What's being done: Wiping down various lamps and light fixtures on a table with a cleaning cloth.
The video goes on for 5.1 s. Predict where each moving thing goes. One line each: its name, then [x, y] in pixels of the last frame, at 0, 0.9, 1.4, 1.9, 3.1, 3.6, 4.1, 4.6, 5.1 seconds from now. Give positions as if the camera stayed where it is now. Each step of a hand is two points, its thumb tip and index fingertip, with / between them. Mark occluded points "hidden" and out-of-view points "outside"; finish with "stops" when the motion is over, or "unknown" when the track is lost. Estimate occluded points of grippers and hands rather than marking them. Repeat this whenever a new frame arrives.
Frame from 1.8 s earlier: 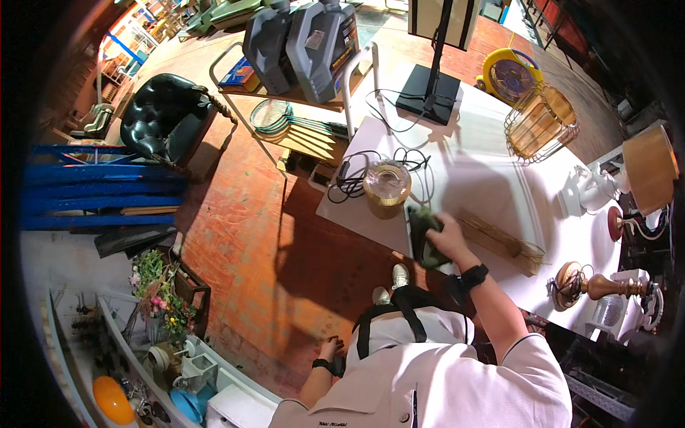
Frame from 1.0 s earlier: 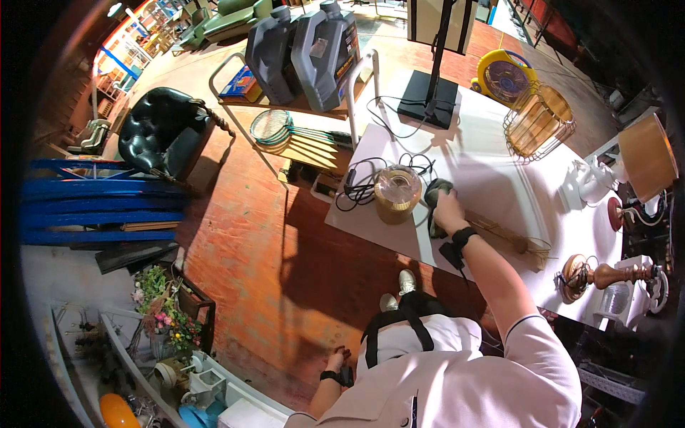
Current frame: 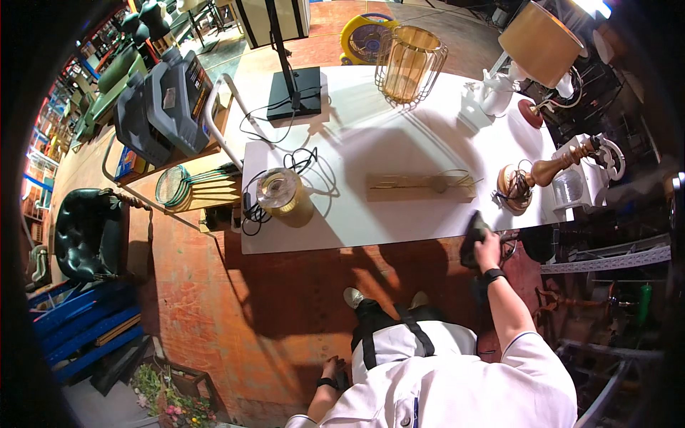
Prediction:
green cleaning cloth: [473, 238] [538, 243] [525, 232] [542, 233] [570, 222] [589, 259] [605, 218] [577, 203] [567, 193]
left hand: [336, 357]/[338, 355] [354, 355]/[358, 358] [374, 316]/[374, 316] [434, 278]/[434, 284] [482, 275]/[483, 277] [527, 221]/[521, 222] [495, 227]/[488, 232] [514, 248]/[507, 249] [539, 244]/[532, 239]
right hand: [479, 244]/[484, 228] [532, 254]/[538, 244] [525, 244]/[525, 236] [541, 247]/[541, 239] [572, 235]/[572, 228] [591, 261]/[592, 252] [607, 222]/[608, 213] [581, 212]/[579, 206] [571, 201]/[567, 198]

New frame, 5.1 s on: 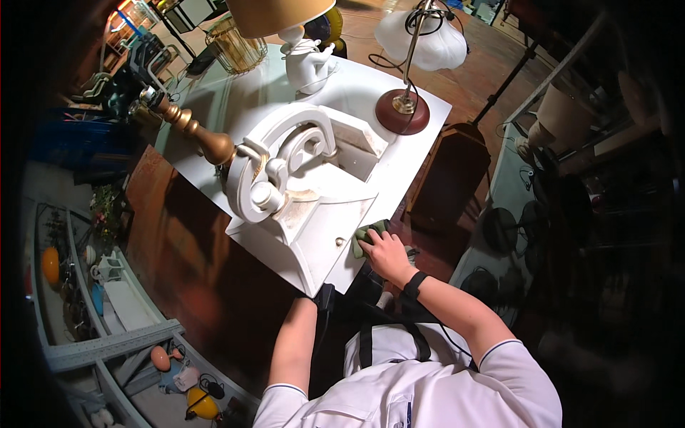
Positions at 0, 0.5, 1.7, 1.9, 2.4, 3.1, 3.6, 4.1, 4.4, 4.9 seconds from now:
green cleaning cloth: [368, 235] [439, 164] [407, 174] [437, 130] [437, 115] hidden hidden [376, 71] [363, 63] [340, 101]
left hand: [293, 268]/[307, 263] [300, 285]/[309, 275] [298, 288]/[311, 288] [299, 289]/[311, 290] [301, 292]/[312, 294] unknown
right hand: [372, 255]/[361, 242] [441, 170]/[439, 159] [418, 185]/[405, 178] [444, 149]/[433, 136] [445, 131]/[435, 117] [445, 100]/[438, 96] [421, 88]/[410, 80] [384, 83]/[367, 81] [375, 80]/[356, 77] [363, 101]/[342, 109]

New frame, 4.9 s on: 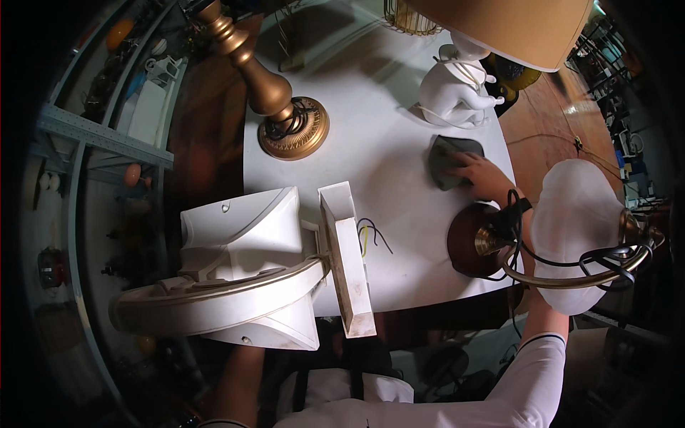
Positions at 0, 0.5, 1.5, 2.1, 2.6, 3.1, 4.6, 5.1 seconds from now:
green cleaning cloth: [453, 160] [435, 199] [393, 278] [402, 290] [330, 318] [295, 318] [281, 313] [260, 224]
right hand: [472, 185]/[445, 169] [535, 254]/[540, 236] [397, 259]/[404, 239] [386, 310]/[388, 291] [334, 316]/[341, 299] [306, 324]/[312, 313] [267, 306]/[287, 314] [253, 222]/[269, 227]

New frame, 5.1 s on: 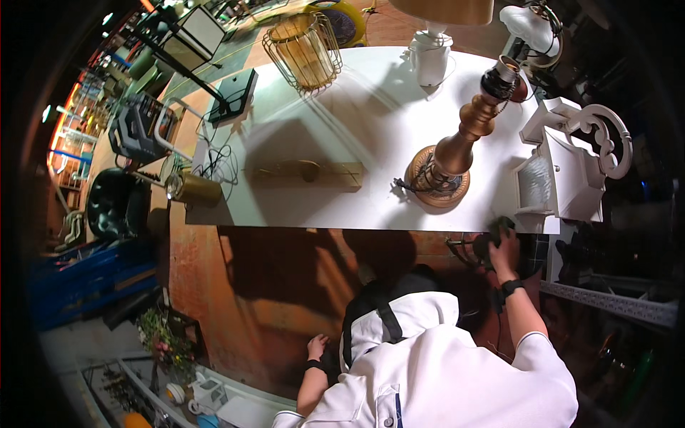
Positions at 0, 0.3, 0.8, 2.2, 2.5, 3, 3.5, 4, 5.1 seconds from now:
green cleaning cloth: [497, 234] [411, 233] [386, 215] [498, 138] [489, 161] [495, 245] [499, 174] [495, 282] [501, 279]
left hand: [319, 333]/[323, 332] [303, 314]/[307, 313] [313, 318]/[316, 318] [318, 322]/[322, 322] [315, 322]/[318, 320] [317, 308]/[319, 308] [312, 313]/[315, 311] [315, 308]/[318, 307] [319, 301]/[321, 301]
right hand: [493, 243]/[501, 226] [413, 247]/[414, 229] [396, 215]/[393, 195] [497, 164]/[493, 145] [487, 187]/[476, 176] [507, 253]/[497, 247] [492, 192]/[493, 180] [508, 270]/[512, 257] [500, 280]/[509, 271]

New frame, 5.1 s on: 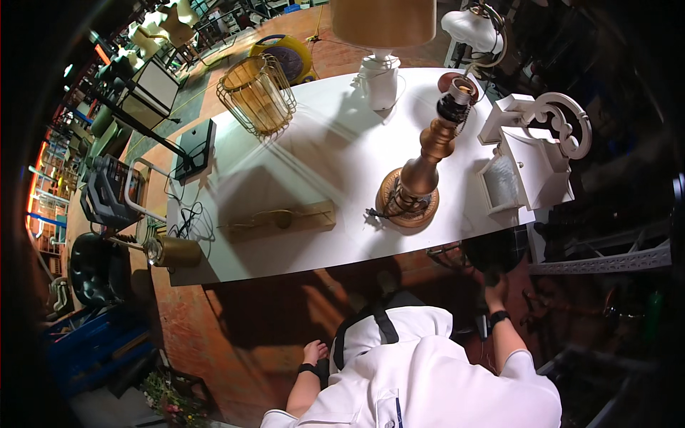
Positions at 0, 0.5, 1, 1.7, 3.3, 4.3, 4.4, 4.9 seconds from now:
green cleaning cloth: [491, 278] [406, 252] [336, 248] [238, 173] [396, 152] [356, 114] [359, 95] [338, 120]
left hand: [319, 338]/[321, 337] [315, 331]/[317, 330] [328, 368]/[331, 367] [320, 372]/[325, 369] [266, 333]/[270, 331] [267, 336]/[272, 334] [266, 345]/[271, 343] [270, 339]/[275, 339]
right hand: [491, 279]/[497, 269] [409, 272]/[402, 253] [348, 260]/[335, 243] [256, 157]/[258, 131] [395, 150]/[399, 133] [359, 107]/[363, 95] [362, 90]/[362, 77] [334, 131]/[333, 116]

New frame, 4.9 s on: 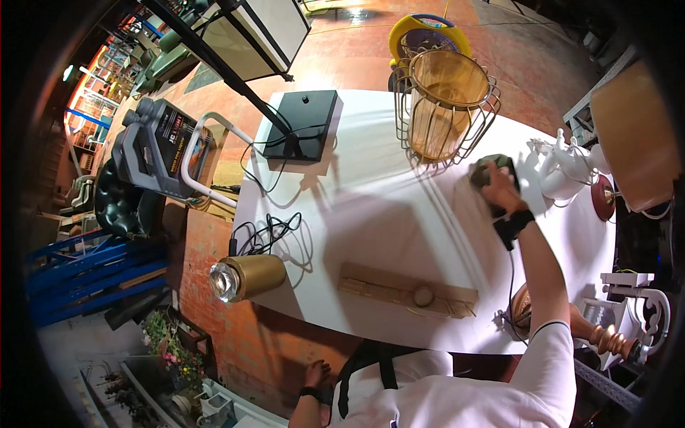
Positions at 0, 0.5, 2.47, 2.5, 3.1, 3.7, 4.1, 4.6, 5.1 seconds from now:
green cleaning cloth: [492, 174] [460, 223] [393, 207] [392, 202] [344, 170] [335, 215] [309, 247] [315, 250] [328, 269]
left hand: [320, 362]/[323, 360] [319, 350]/[323, 347] [327, 366]/[329, 365] [328, 367]/[330, 366] [328, 375]/[332, 371] [336, 380]/[339, 377] [334, 382]/[337, 379] [335, 375]/[340, 374] [324, 365]/[328, 362]
right hand: [484, 187]/[487, 166] [466, 224]/[460, 201] [407, 209]/[394, 190] [404, 206]/[392, 186] [365, 169]/[355, 146] [340, 227]/[332, 208] [320, 253]/[308, 246] [321, 250]/[321, 244] [319, 275]/[315, 247]

